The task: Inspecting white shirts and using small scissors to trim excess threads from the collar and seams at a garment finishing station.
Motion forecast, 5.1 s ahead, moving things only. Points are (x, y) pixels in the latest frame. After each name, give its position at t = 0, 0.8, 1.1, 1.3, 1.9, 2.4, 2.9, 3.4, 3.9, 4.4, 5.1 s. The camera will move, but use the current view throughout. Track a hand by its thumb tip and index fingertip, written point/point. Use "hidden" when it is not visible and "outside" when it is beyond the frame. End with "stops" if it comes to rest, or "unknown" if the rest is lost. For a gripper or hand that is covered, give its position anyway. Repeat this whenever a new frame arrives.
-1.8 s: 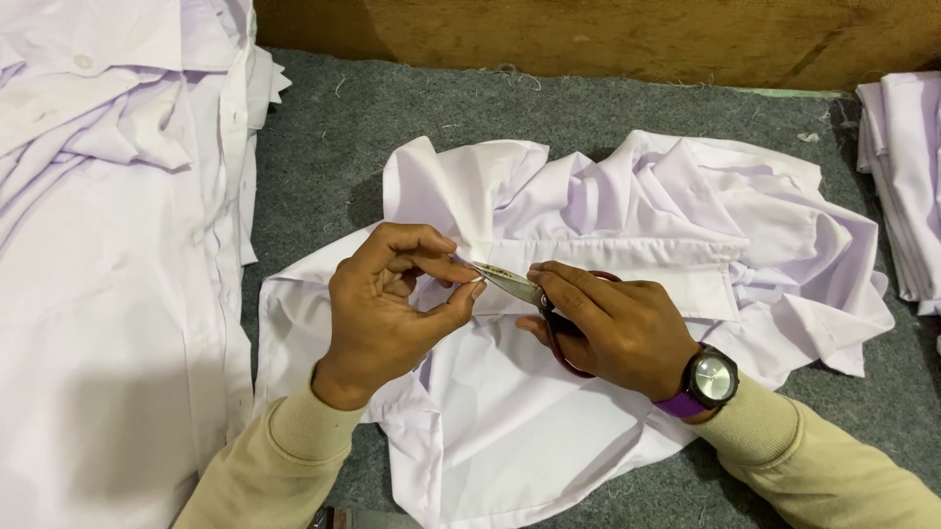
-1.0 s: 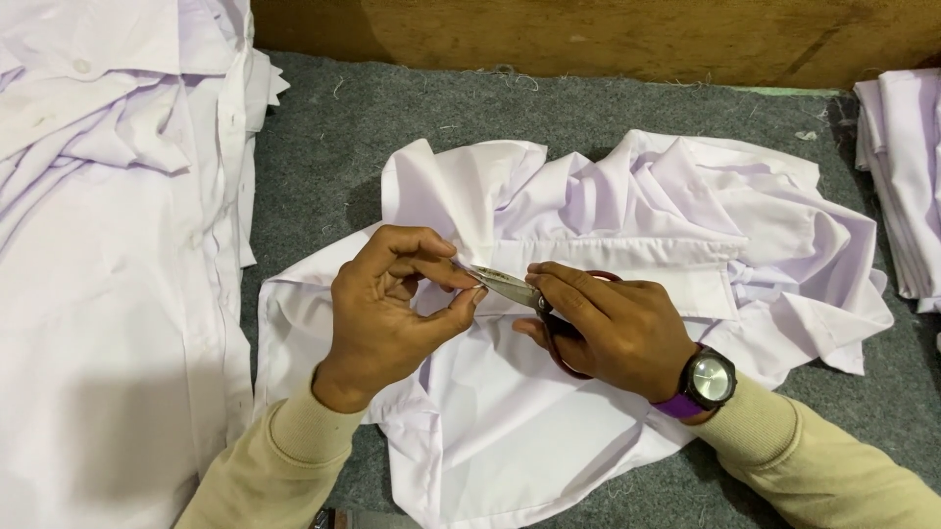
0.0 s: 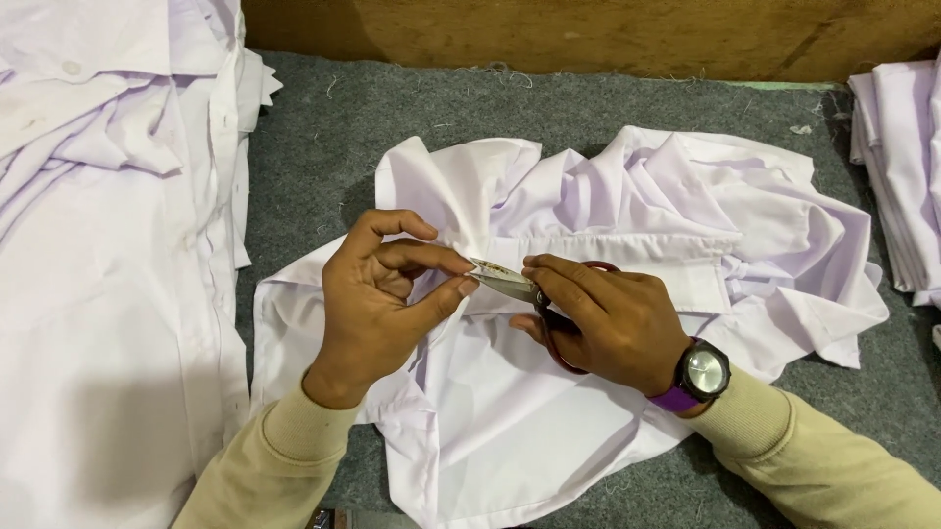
left hand: (472, 288)/(432, 240) (475, 290)/(433, 245) (476, 293)/(439, 249) (478, 297)/(441, 253) (478, 296)/(442, 251) (480, 297)/(445, 252) (479, 292)/(442, 250) (479, 299)/(446, 255) stops

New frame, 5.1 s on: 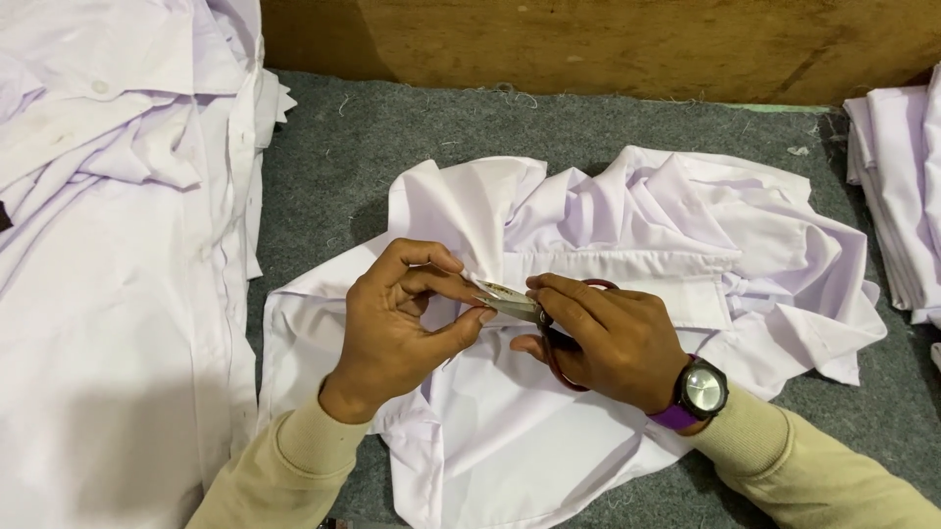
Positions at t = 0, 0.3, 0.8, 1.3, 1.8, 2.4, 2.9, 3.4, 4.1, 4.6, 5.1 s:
small red-handled scissors: (543, 314) (541, 313) (540, 314) (540, 313) (540, 315) (543, 315) (556, 302) stops
left hand: (485, 314)/(455, 272) (485, 314)/(457, 273) (487, 314)/(458, 273) (486, 313)/(458, 272) (486, 315)/(458, 272) (484, 313)/(456, 270) (489, 294)/(495, 271) (487, 290)/(496, 273) (490, 288)/(495, 279) (489, 288)/(492, 277) (486, 290)/(488, 282)
right hand: (517, 330)/(530, 297) (520, 329)/(529, 295) (520, 330)/(529, 296) (522, 325)/(530, 296) (520, 331)/(530, 298) (517, 332)/(529, 296) (538, 314)/(545, 278) (542, 310)/(546, 276) stops

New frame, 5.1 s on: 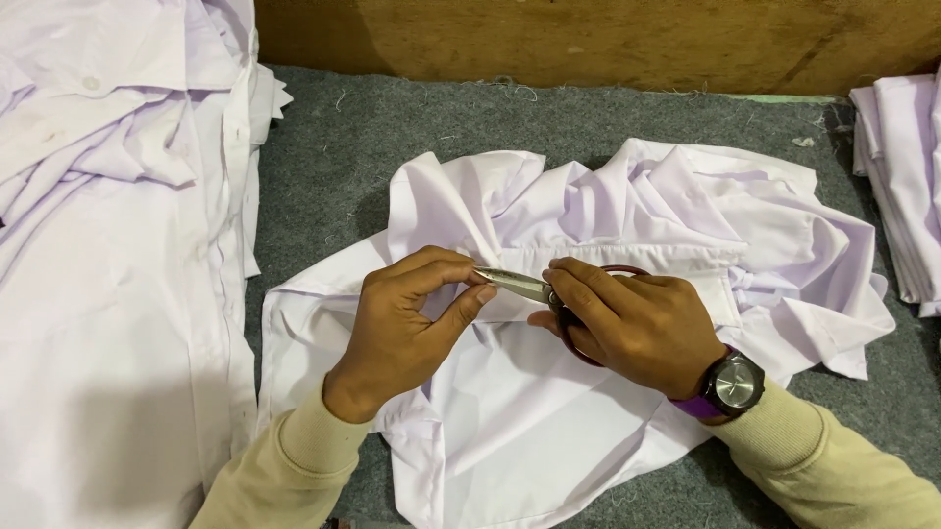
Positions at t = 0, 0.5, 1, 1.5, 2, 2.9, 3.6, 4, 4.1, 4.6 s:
small red-handled scissors: (553, 295) (568, 287) (586, 259) (573, 274) (564, 273) (756, 152) (657, 241) (548, 306) stops
left hand: (487, 287)/(489, 278) (485, 280)/(484, 270) (398, 236)/(391, 181) (411, 245)/(412, 202) (367, 199)/(355, 180) (344, 187)/(355, 184) (436, 268)/(409, 203) (484, 310)/(437, 232) (488, 314)/(442, 236) (491, 318)/(441, 235)
right hand: (545, 304)/(548, 274) (546, 296)/(553, 261) (558, 274)/(581, 244) (547, 290)/(562, 254) (544, 295)/(556, 258) (717, 181)/(749, 120) (621, 249)/(644, 200) (531, 327)/(542, 281) stops

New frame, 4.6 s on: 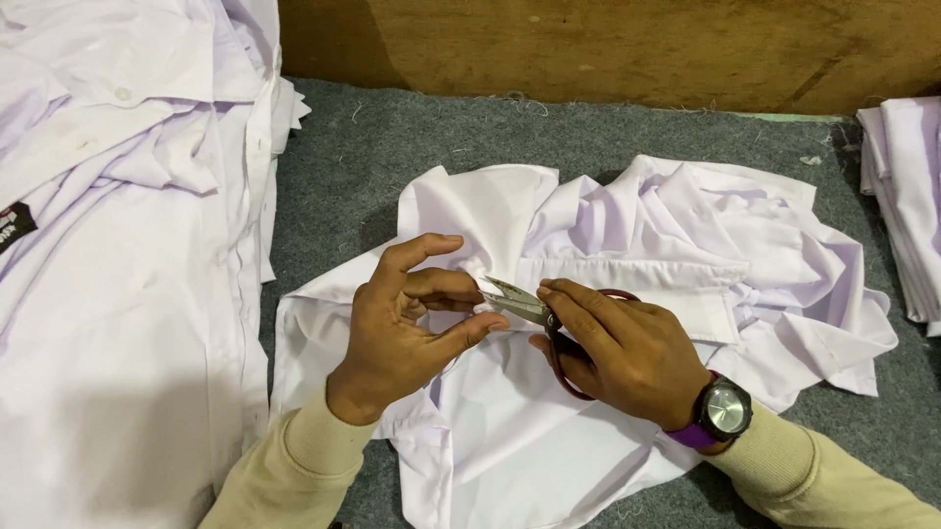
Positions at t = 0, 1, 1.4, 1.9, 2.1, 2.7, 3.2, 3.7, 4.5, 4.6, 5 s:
left hand: (501, 328)/(455, 246) (508, 326)/(453, 242) (505, 320)/(454, 243) (501, 305)/(465, 248) (486, 295)/(468, 245) (491, 303)/(483, 252) (497, 310)/(499, 264) (492, 304)/(495, 282) (487, 296)/(498, 292) (488, 296)/(496, 291) (488, 291)/(492, 284)
right hand: (537, 337)/(547, 294) (534, 346)/(546, 303) (534, 347)/(544, 300) (539, 338)/(561, 288) (540, 336)/(560, 287) (538, 347)/(542, 308) (544, 341)/(544, 308) (556, 332)/(549, 300) stops

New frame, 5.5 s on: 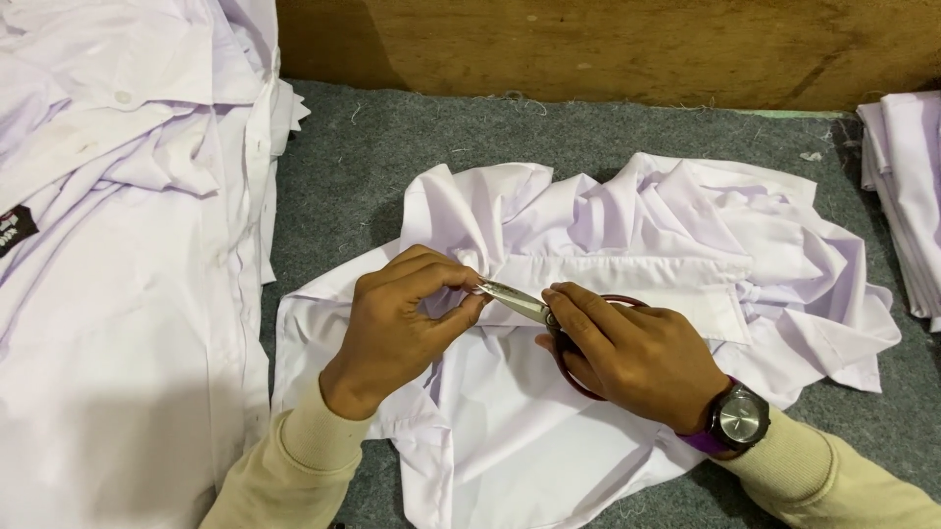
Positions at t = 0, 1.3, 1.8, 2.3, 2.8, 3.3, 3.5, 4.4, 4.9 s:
small red-handled scissors: (551, 316) (550, 319) (550, 320) (548, 321) (546, 321) (547, 322) (547, 324) (548, 322) (570, 300)
left hand: (484, 288)/(484, 284) (481, 286)/(482, 286) (486, 292)/(487, 292) (488, 291)/(489, 302) (495, 307)/(486, 305) (496, 307)/(484, 304) (493, 305)/(484, 303) (496, 307)/(487, 303) (495, 297)/(490, 292)
right hand: (561, 330)/(544, 295) (550, 332)/(542, 298) (550, 332)/(541, 301) (549, 333)/(541, 299) (534, 346)/(544, 302) (534, 348)/(545, 302) (530, 350)/(544, 300) (536, 345)/(546, 302) (545, 330)/(569, 280)

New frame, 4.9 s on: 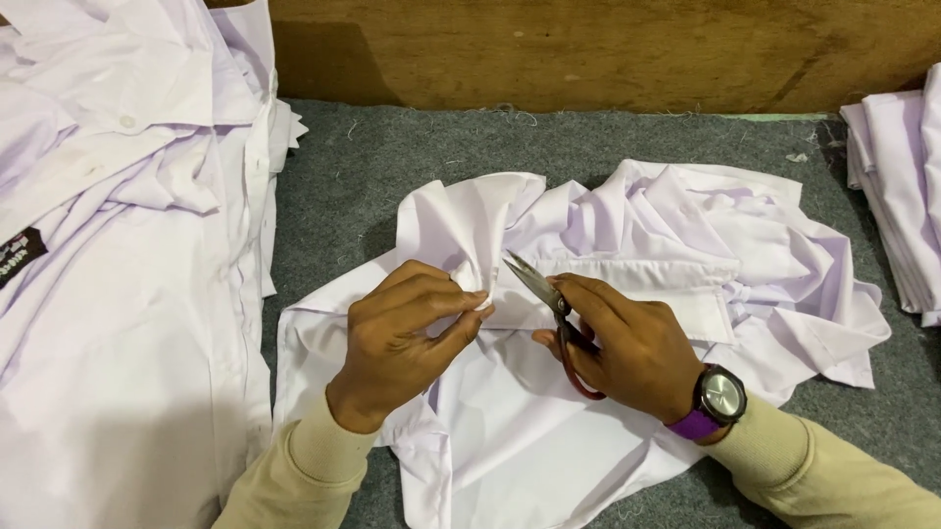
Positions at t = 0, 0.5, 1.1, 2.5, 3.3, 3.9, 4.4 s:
small red-handled scissors: (562, 306) (739, 193) (719, 200) (799, 181) (799, 191) (804, 192) (824, 206)
white collared shirt: (573, 325) (573, 321) (560, 324) (563, 312) (556, 308) stops
left hand: (487, 304)/(481, 299) (462, 282)/(455, 238) (419, 252)/(436, 258) (379, 237)/(345, 172) (348, 215)/(354, 185) (345, 219)/(366, 198) (351, 229)/(358, 192)
right hand: (538, 336)/(560, 286) (760, 144)/(708, 154) (734, 159)/(695, 175) (785, 198)/(796, 151) (781, 208)/(782, 173) (810, 198)/(779, 161) (662, 335)/(599, 250)

